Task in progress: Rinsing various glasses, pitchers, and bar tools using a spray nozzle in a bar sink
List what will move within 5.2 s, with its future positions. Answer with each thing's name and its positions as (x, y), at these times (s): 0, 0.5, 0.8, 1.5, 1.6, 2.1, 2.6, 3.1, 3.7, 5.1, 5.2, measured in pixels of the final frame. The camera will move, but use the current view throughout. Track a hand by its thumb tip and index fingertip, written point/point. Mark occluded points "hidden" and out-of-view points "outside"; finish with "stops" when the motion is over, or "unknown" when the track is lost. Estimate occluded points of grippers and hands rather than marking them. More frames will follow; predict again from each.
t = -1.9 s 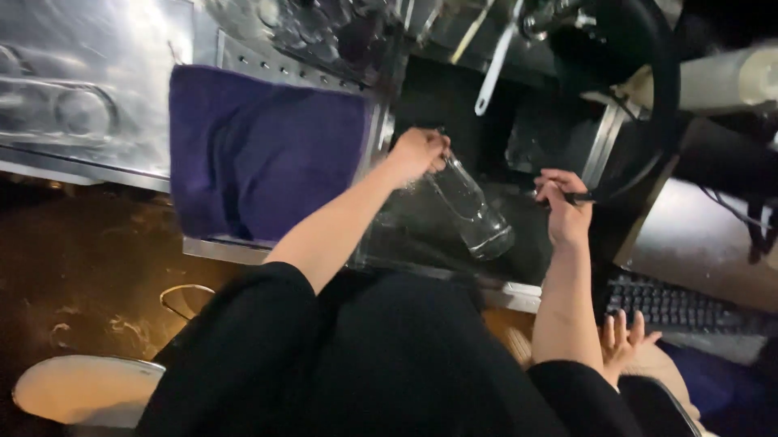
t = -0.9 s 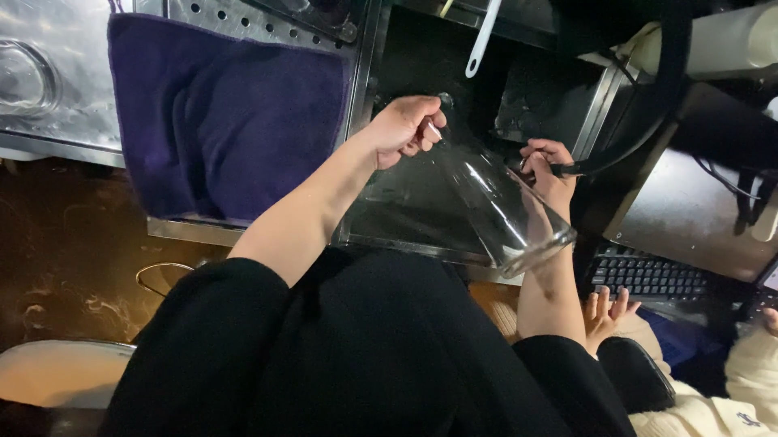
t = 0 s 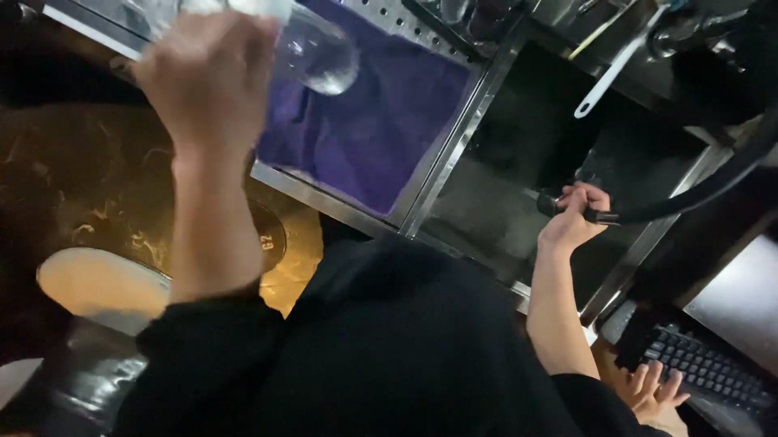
tall clear glass pitcher: (292, 42) outside stops
tall clear glass pitcher: hidden hidden hidden (514, 174) (521, 189) (503, 191) (498, 188) (505, 174) (506, 195) (495, 216) (493, 216)
spray nozzle on black hose: (574, 211) (570, 209) (570, 206) (627, 232) (650, 223) (570, 206) (566, 214) (557, 207) (557, 200) (550, 197) (551, 197)
left hand: (284, 19)/(256, 45) outside outside (519, 210)/(500, 214) (514, 212)/(497, 215) (493, 202)/(487, 205) (489, 209)/(483, 204) (494, 203)/(508, 178) (487, 217)/(493, 217) (485, 225)/(479, 223) (481, 228)/(478, 224)
right hand: (583, 188)/(578, 189) (577, 188)/(573, 185) (575, 187)/(568, 189) (663, 212)/(628, 224) (695, 220)/(641, 228) (586, 182)/(558, 203) (580, 188)/(555, 207) (569, 182)/(546, 200) (559, 177)/(538, 194) (545, 169)/(533, 191) (546, 169)/(533, 190)

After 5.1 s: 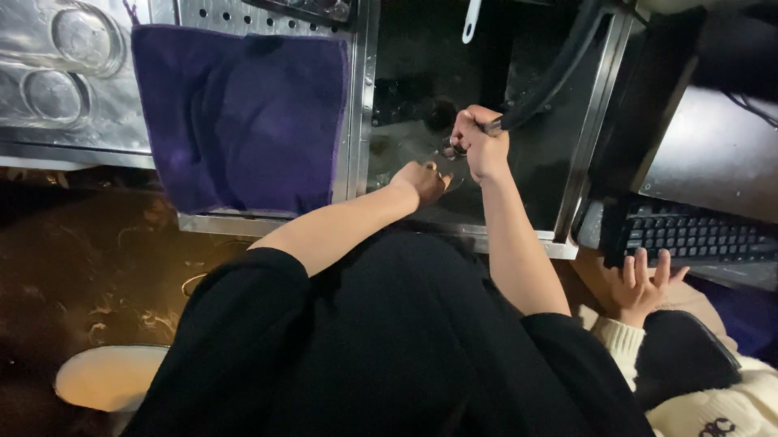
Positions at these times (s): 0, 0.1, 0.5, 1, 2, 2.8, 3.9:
tall clear glass pitcher: (442, 172) (442, 173) (439, 171) (430, 150) (444, 142) (484, 171) (452, 138)
spray nozzle on black hose: (474, 137) (475, 137) (479, 140) (473, 139) (470, 139) (566, 132) (506, 136)
left hand: (436, 186)/(433, 185) (434, 189)/(432, 186) (432, 188)/(427, 190) (430, 161)/(429, 164) (441, 162)/(439, 162) (442, 118)/(443, 128) (460, 152)/(448, 156)
right hand: (459, 111)/(455, 138) (458, 111)/(454, 137) (468, 110)/(460, 136) (465, 121)/(467, 123) (465, 117)/(460, 137) (555, 113)/(550, 116) (511, 114)/(507, 122)

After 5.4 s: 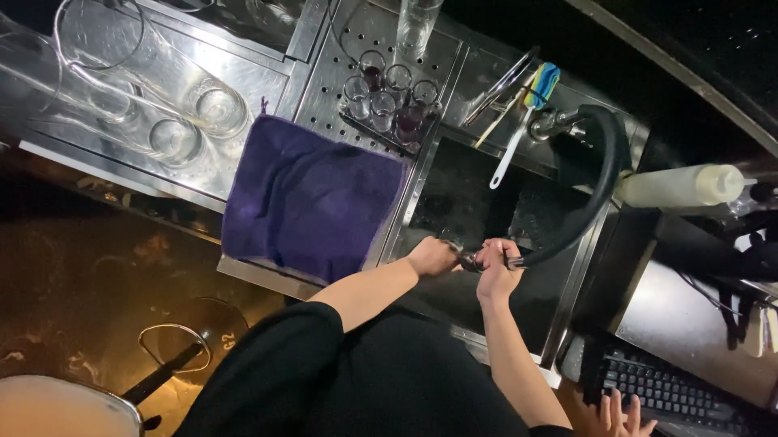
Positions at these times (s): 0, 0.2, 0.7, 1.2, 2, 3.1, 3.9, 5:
left hand: (456, 261)/(448, 263) (456, 264)/(452, 256) (457, 262)/(454, 256) (454, 271)/(447, 272) (458, 266)/(459, 254) (455, 264)/(449, 261) (464, 274)/(457, 259) (459, 254)/(465, 246)

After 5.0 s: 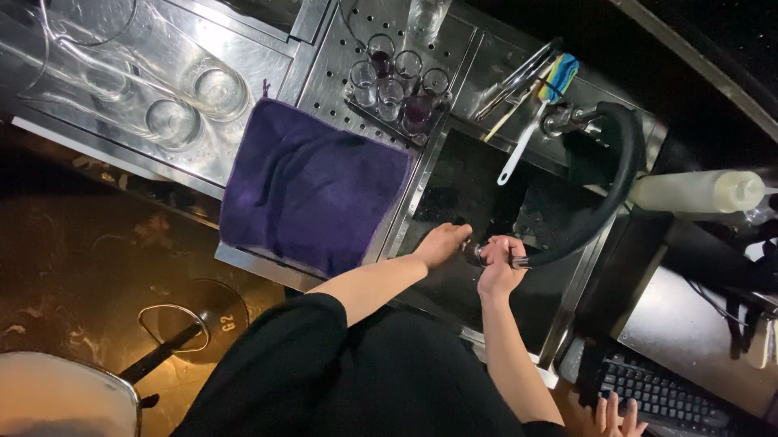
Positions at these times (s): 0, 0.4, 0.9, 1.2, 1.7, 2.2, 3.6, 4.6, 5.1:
tall clear glass pitcher: (458, 245) (455, 244) (456, 243) (457, 239) (453, 245) (461, 247) (479, 267) (521, 293) (423, 218)
spray nozzle on black hose: (496, 257) (490, 256) (493, 257) (493, 256) (495, 256) (496, 257) (560, 269) (564, 270) (523, 264)
left hand: (463, 248)/(470, 240) (459, 253)/(463, 247) (458, 246)/(464, 242) (456, 250)/(451, 254) (452, 237)/(457, 239) (465, 233)/(481, 229) (464, 215)/(461, 227) (483, 204)/(480, 217) (428, 205)/(404, 222)
right hand: (506, 238)/(493, 239) (502, 237)/(488, 238) (505, 237)/(491, 238) (504, 237)/(491, 238) (505, 237)/(492, 238) (507, 238)/(493, 239) (555, 254)/(549, 252) (553, 258)/(557, 240) (594, 162)/(609, 133)

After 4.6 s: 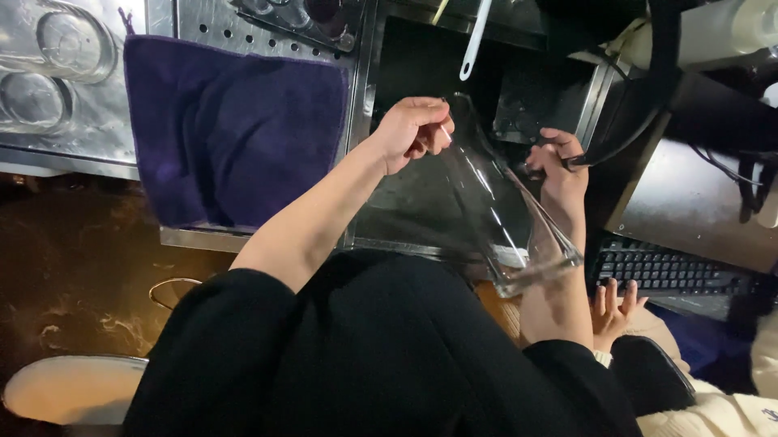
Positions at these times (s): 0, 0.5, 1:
tall clear glass pitcher: (504, 206) (349, 160) (175, 182)
spray nozzle on black hose: (553, 165) (501, 174) (501, 174)
left hand: (446, 108)/(445, 127) (349, 142)/(329, 170) (147, 181)/(172, 203)
right hand: (541, 153)/(543, 130) (580, 17)/outside (668, 90)/(669, 121)

